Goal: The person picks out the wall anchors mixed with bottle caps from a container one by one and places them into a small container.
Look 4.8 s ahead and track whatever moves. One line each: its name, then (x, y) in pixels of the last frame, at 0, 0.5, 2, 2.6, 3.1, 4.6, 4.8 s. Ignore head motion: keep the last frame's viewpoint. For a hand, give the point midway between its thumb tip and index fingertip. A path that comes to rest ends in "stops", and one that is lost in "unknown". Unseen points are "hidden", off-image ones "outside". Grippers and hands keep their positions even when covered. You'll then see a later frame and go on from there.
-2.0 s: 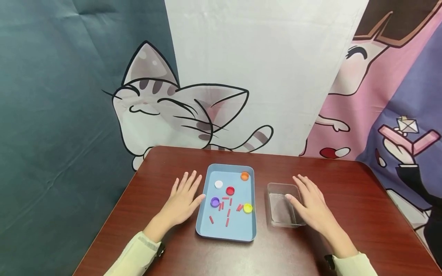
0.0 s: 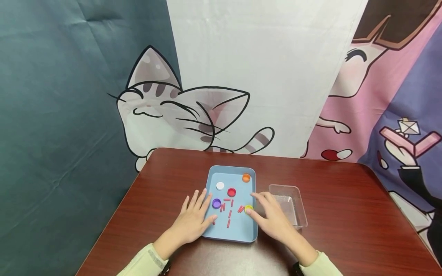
right hand: (248, 205) (241, 208) (228, 223) stops

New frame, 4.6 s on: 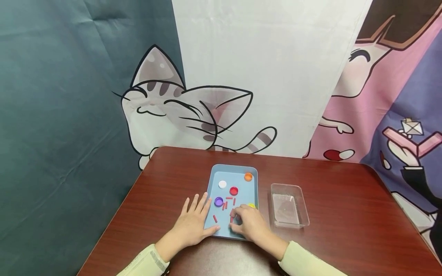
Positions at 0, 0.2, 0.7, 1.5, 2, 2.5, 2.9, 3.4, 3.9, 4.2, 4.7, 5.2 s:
red wall anchor: (232, 219) (233, 218) (234, 214) (249, 200) (260, 199) (276, 196) (285, 195) (290, 193) (294, 193) (286, 206) stops
right hand: (232, 224) (232, 223) (233, 218) (248, 205) (260, 204) (275, 200) (284, 199) (289, 197) (293, 196) (293, 195) (286, 198) (276, 201)

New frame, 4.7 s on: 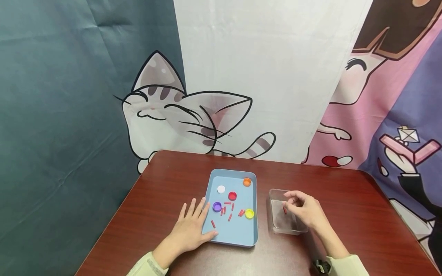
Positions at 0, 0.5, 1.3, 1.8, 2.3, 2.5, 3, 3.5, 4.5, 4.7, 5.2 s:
right hand: (285, 203) (274, 206) (257, 212) (245, 216) (238, 218) (236, 219) (231, 222) stops

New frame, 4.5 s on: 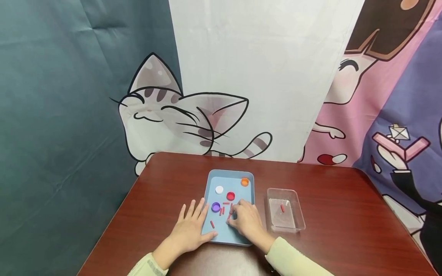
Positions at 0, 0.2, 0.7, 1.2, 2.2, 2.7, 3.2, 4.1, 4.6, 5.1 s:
red wall anchor: (229, 218) (229, 218) (230, 216) (233, 215) (247, 207) (251, 206) (260, 203) (280, 198) (283, 196) (282, 210)
right hand: (230, 221) (229, 222) (232, 220) (232, 219) (246, 210) (251, 209) (260, 206) (279, 201) (281, 199) (281, 195)

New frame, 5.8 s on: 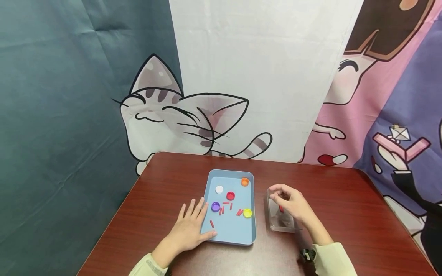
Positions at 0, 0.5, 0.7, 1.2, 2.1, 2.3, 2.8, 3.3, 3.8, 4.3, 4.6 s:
right hand: (270, 196) (259, 200) (254, 201) (243, 205) (228, 212) (226, 213) (220, 218) (217, 224) (215, 227) stops

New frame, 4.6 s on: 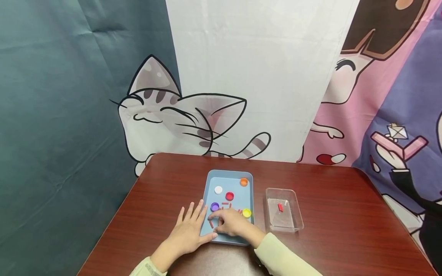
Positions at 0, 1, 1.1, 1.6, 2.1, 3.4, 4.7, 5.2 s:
red wall anchor: (211, 225) (213, 226) (213, 226) (212, 226) (214, 224) (229, 209) (255, 202) (266, 202)
right hand: (211, 227) (211, 229) (211, 230) (211, 230) (213, 228) (227, 213) (255, 206) (266, 207)

